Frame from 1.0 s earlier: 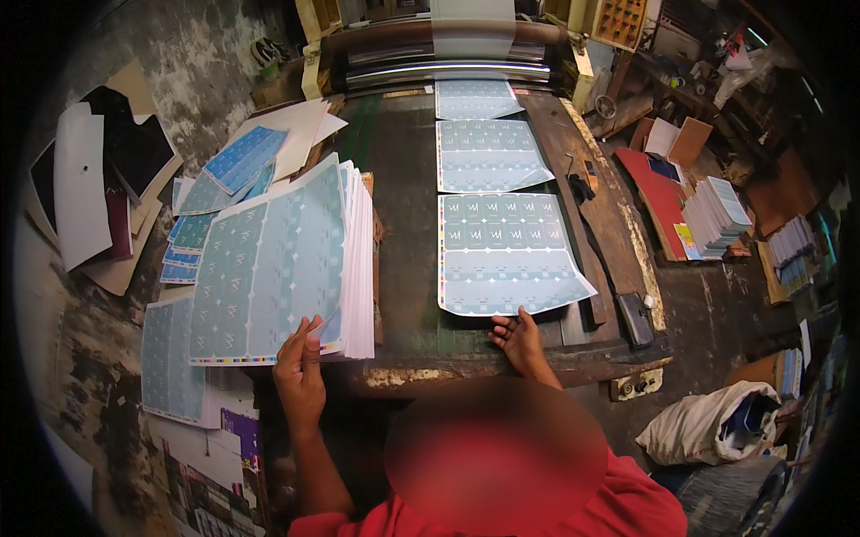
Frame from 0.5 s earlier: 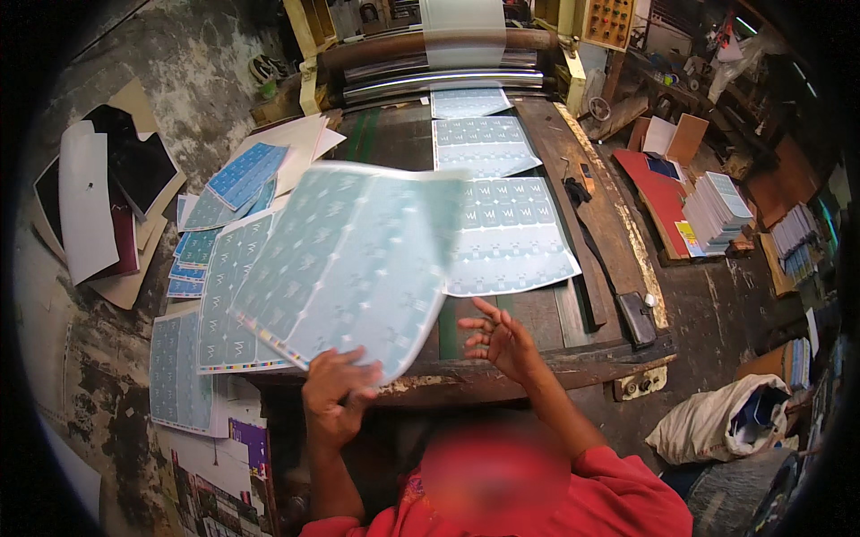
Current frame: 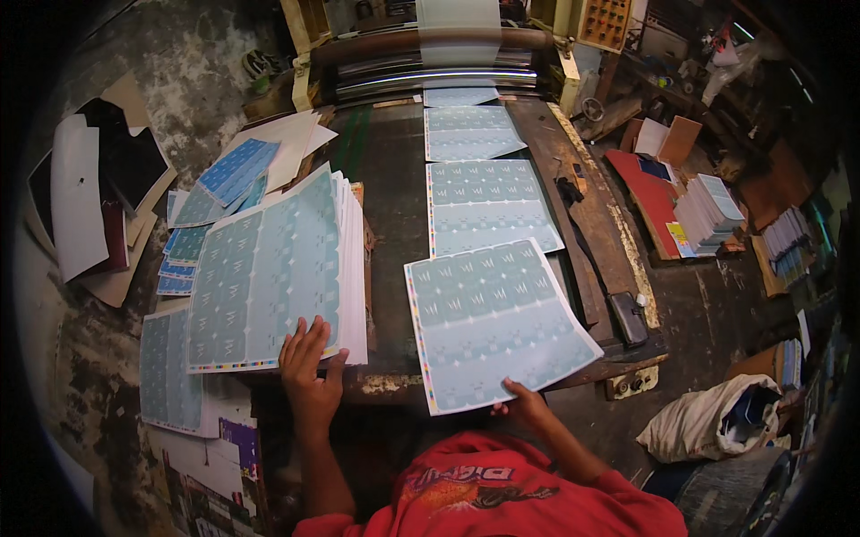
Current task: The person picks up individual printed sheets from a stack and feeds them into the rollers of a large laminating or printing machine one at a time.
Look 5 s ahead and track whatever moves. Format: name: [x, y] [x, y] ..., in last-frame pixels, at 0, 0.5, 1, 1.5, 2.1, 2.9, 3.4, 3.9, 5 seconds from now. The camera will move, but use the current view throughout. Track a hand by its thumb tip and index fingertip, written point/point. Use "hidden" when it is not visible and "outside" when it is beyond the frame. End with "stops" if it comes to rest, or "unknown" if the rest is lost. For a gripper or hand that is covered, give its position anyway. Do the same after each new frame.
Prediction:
blue patterned printed sheet: [494, 322] [510, 309] [514, 279] [514, 220] [496, 223] [501, 161] stops
blue patterned printed sheet: [265, 278] [265, 278] [277, 262] [478, 309] [514, 351] [508, 294] [474, 150] stops
blue patterned printed sheet: hidden hidden hidden [266, 277] [266, 277] [266, 277] [266, 277] [251, 278] [503, 301]
left hand: [348, 353]/[325, 326] [311, 333]/[305, 314] [261, 334]/[268, 319] [434, 434]/[428, 407] [442, 248]/[426, 242] [516, 252]/[508, 227] [366, 355]/[319, 307] [258, 348]/[280, 332] [334, 352]/[330, 337]
right hand: [506, 380]/[494, 387] [512, 365]/[492, 373] [505, 345]/[501, 343] [505, 371]/[493, 364] [514, 416]/[499, 420] [512, 365]/[501, 364] [667, 431]/[576, 406] [640, 480]/[533, 449] [512, 357]/[489, 369]

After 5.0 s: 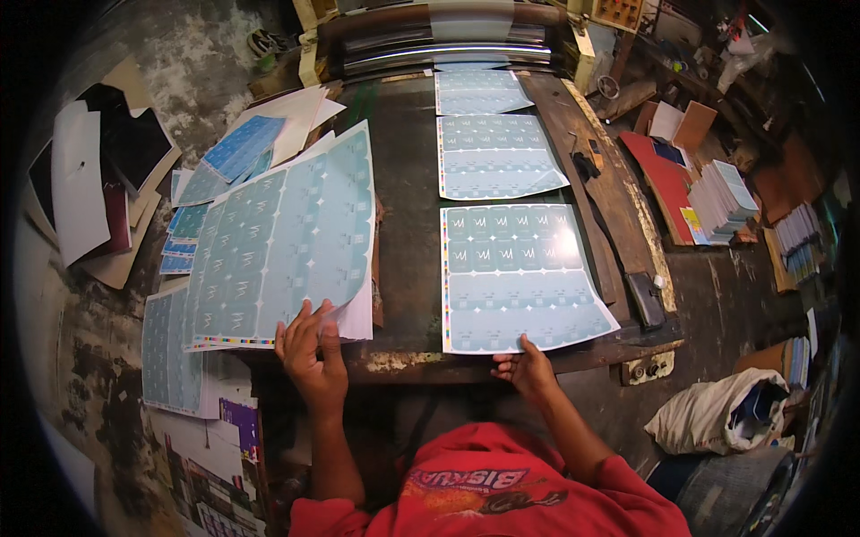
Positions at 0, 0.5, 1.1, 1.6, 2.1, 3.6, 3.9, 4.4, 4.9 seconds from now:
blue patterned printed sheet: [517, 277] [502, 198] stops
blue patterned printed sheet: [279, 251] [419, 248] [534, 347] [516, 318] [502, 279] [514, 176] stops
blue patterned printed sheet: hidden [260, 257] [260, 257] [260, 257] [269, 273] [524, 318] [521, 297] [515, 263] [515, 263]
blue patterned printed sheet: hidden hidden hidden hidden hidden [267, 257] [267, 257] [274, 250] [500, 296]
left hand: [335, 325]/[332, 309] [399, 389]/[424, 368] [325, 335]/[301, 302] [332, 324]/[306, 292] [304, 290]/[288, 277] [338, 337]/[324, 308] [328, 336]/[321, 319] [302, 345]/[312, 340] [367, 360]/[341, 325]
right hand: [525, 336]/[501, 349] [542, 320]/[504, 319] [509, 419]/[496, 424] [535, 386]/[517, 392] [549, 349]/[535, 349] [514, 389]/[499, 396] [523, 363]/[498, 374] [540, 349]/[533, 337] [531, 362]/[515, 363]

